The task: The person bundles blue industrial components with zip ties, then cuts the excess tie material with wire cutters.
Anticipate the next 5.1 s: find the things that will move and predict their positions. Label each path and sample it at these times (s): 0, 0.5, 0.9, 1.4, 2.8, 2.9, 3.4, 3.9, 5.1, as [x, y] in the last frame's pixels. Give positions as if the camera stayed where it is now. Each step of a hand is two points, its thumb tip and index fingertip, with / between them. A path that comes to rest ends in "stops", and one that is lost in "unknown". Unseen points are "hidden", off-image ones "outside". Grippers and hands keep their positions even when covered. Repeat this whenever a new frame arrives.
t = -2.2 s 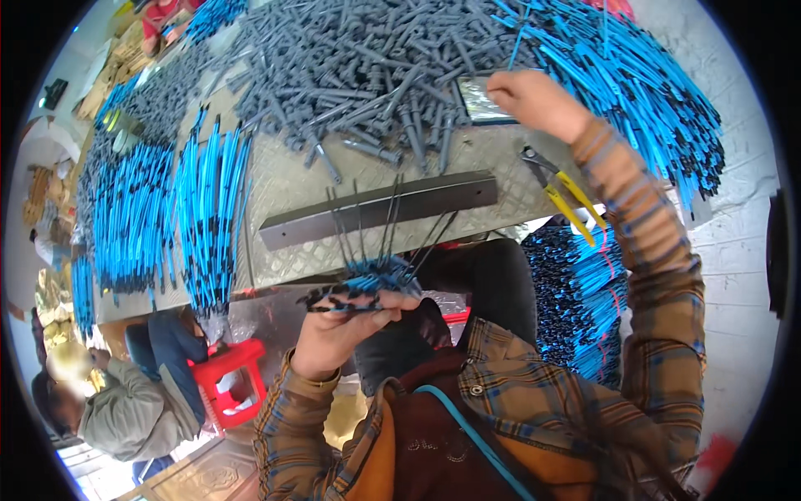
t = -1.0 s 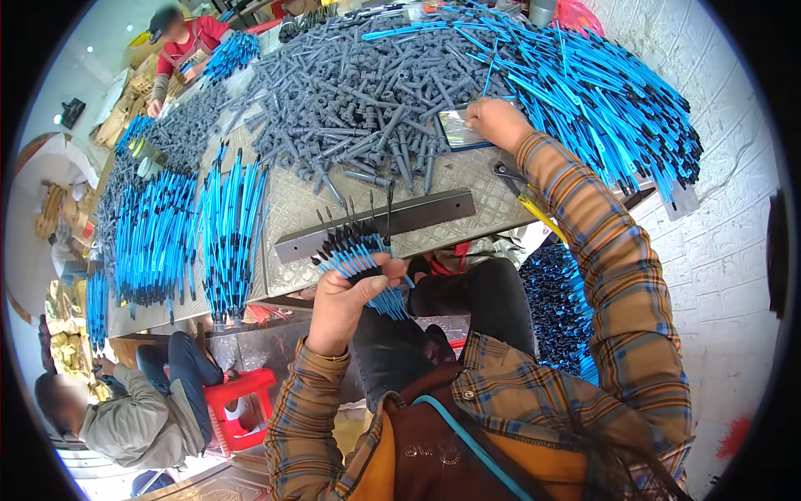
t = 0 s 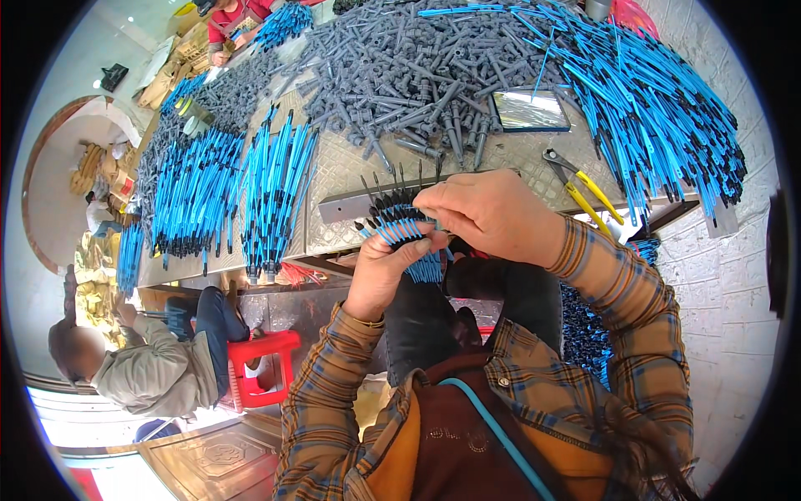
thin metal wire: [423, 222] [406, 225] hidden hidden hidden hidden [400, 216] [402, 225] hidden
thin metal wire: hidden hidden hidden hidden hidden hidden hidden [423, 202] [411, 247]
left hand: [423, 244]/[430, 226] [427, 247]/[435, 234] [426, 249]/[434, 235] [424, 252]/[432, 238] [424, 238]/[431, 226] [427, 239]/[434, 227] [412, 242]/[424, 231] [415, 246]/[426, 235] [421, 259]/[432, 243]
right hand: [439, 217]/[429, 203] [429, 221]/[422, 211] [428, 232]/[409, 218] [429, 238]/[406, 223] [526, 103]/[523, 101] [527, 104]/[525, 102] [477, 146]/[470, 140] [451, 207]/[441, 201] [422, 230]/[402, 209]

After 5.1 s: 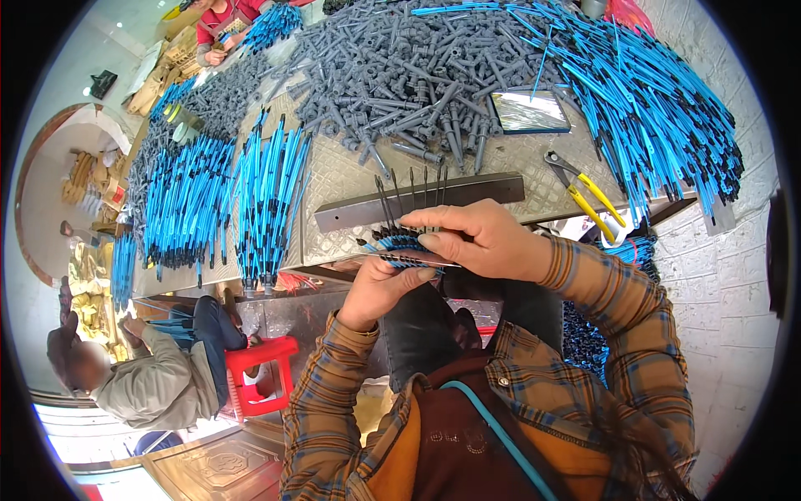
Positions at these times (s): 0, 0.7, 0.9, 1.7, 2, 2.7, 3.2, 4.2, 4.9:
bundle of blue and black ribs: [404, 245] [403, 246] [401, 246] [408, 245] [405, 245] [410, 248] [397, 252] [376, 269] [396, 280]
left hand: [428, 273]/[438, 256] [430, 276]/[443, 260] [429, 278]/[441, 264] [435, 281]/[446, 268] [429, 284]/[442, 271] [437, 284]/[451, 266] [429, 286]/[437, 270] [420, 288]/[431, 275] [415, 318]/[424, 299]
right hand: [431, 246]/[409, 224] [435, 242]/[408, 226] [432, 241]/[410, 225] [429, 245]/[403, 229] [422, 251]/[397, 231] [421, 242]/[398, 236] [402, 251]/[384, 236] [363, 255]/[356, 244] [540, 109]/[537, 106]

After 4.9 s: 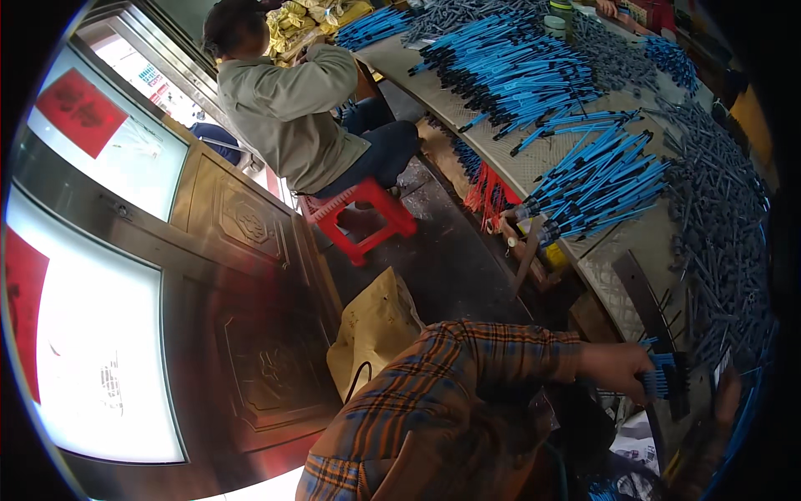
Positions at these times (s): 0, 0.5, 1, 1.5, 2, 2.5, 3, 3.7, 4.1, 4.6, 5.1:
bundle of blue and black ribs: [661, 373] [659, 353] [671, 354] [678, 353] [679, 356] hidden hidden hidden [679, 349] [679, 337] [665, 326]
thin metal wire: hidden hidden [673, 353] [681, 351] [683, 353] hidden hidden hidden [684, 344] [683, 333] [677, 320]
thin metal wire: hidden hidden hidden hidden hidden hidden hidden hidden [689, 338] [692, 321] [685, 309]
thin metal wire: hidden hidden hidden hidden hidden [700, 362] [701, 355] [701, 338] [698, 319] [695, 308] [689, 295]
left hand: [643, 403]/[650, 398] [648, 377]/[655, 377] [660, 377]/[666, 379] [667, 376]/[672, 378] [671, 378]/[674, 379] unknown
right hand: [725, 378]/[726, 374] [726, 373]/[726, 370] [728, 371]/[729, 369] [731, 370]/[732, 365] [731, 369]/[734, 366] [701, 382]/[704, 371] [702, 374]/[705, 363] [702, 358]/[703, 350] [700, 337]/[699, 330] [698, 325]/[696, 319] [693, 313]/[692, 309]

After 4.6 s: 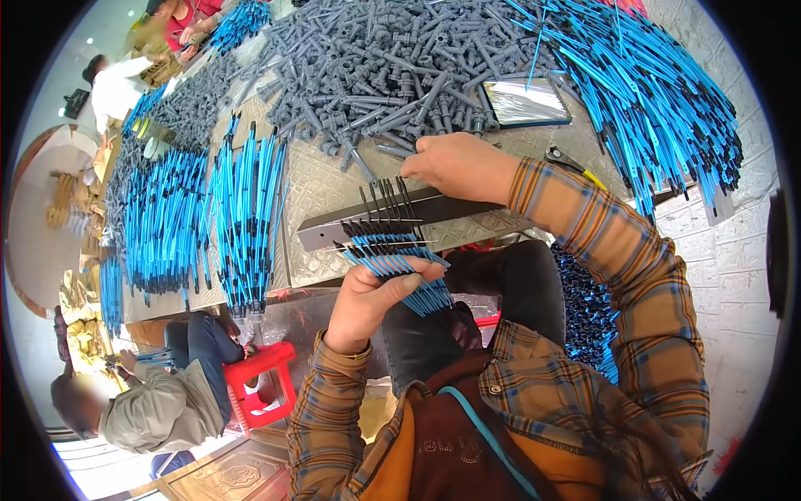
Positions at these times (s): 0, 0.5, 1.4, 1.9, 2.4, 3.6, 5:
bundle of blue and black ribs: [392, 254] [378, 259] [389, 300] [398, 351] [432, 445] [471, 429] [401, 351]
thin metal wire: [389, 245] [368, 252] hidden hidden hidden hidden hidden
thin metal wire: [383, 222] [362, 231] hidden hidden hidden hidden hidden
thin metal wire: [394, 178] [374, 183] hidden hidden hidden hidden [393, 313]
left hand: [415, 280]/[428, 265] [391, 285]/[407, 274] [384, 363]/[400, 346] [409, 403]/[423, 389] [431, 497]/[433, 483] [461, 467]/[445, 451] [352, 338]/[354, 332]
right hand: [421, 177]/[413, 175] [400, 182]/[397, 180] [381, 227]/[372, 219] [415, 293]/[393, 298] [464, 420]/[451, 409] [448, 422]/[446, 393] [391, 355]/[393, 352]

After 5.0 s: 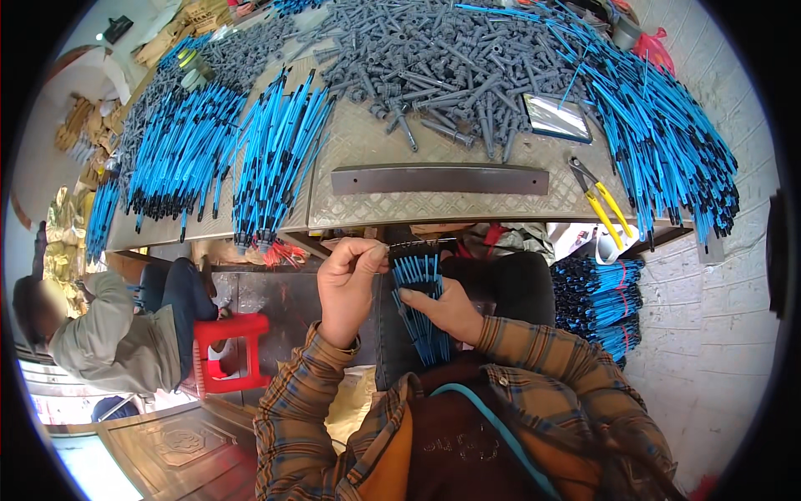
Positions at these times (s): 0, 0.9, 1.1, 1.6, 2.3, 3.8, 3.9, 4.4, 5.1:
bundle of blue and black ribs: [419, 286] [439, 298] [444, 300] [428, 289] [422, 294] [432, 294] [433, 296] [445, 299] [447, 303]
gray plastic umbrella tip: hidden hidden [390, 118] [379, 240] [383, 244] [400, 246] [403, 253] [416, 253] [416, 256]
thin metal wire: [421, 243] [435, 256] [441, 259] [414, 240] [411, 243] [429, 235] [431, 237] [443, 242] [443, 244]
left hand: [378, 253]/[381, 248] [382, 119]/[391, 104] [389, 119]/[393, 112] [364, 224]/[377, 215] [392, 261]/[396, 232] [401, 266]/[404, 230] [402, 272]/[407, 236] [411, 262]/[418, 234] [420, 276]/[423, 243]
right hand: [404, 294]/[404, 294] [420, 294]/[417, 297] [429, 294]/[424, 298] [412, 292]/[409, 290] [407, 298]/[404, 296] [425, 280]/[410, 301] [427, 282]/[411, 304] [435, 289]/[420, 310] [448, 295]/[429, 284]

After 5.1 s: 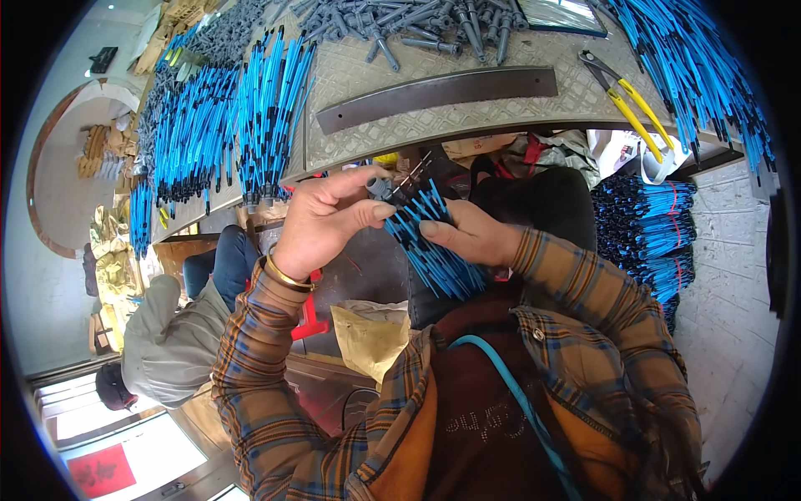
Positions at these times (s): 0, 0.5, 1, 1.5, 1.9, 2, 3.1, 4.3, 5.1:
bundle of blue and black ribs: [427, 235] [427, 236] [432, 236] [430, 234] [427, 230] [428, 230] [438, 217] [442, 221] [442, 242]
gray plastic umbrella tip: [379, 188] [378, 191] [385, 187] [374, 178] [377, 177] [377, 180] [392, 157] [390, 158] [383, 191]
left hand: [385, 209]/[387, 173] [395, 211]/[395, 182] [404, 211]/[406, 182] [398, 201]/[394, 168] [393, 199]/[392, 146] [395, 200]/[395, 145] [406, 166]/[412, 148] [397, 158]/[418, 154] [428, 185]/[412, 179]
right hand: [424, 227]/[415, 215] [424, 236]/[422, 218] [428, 232]/[414, 235] [433, 225]/[438, 212] [427, 231]/[436, 224] [429, 228]/[435, 224] [434, 201]/[436, 217] [431, 201]/[434, 201] [441, 238]/[444, 222]

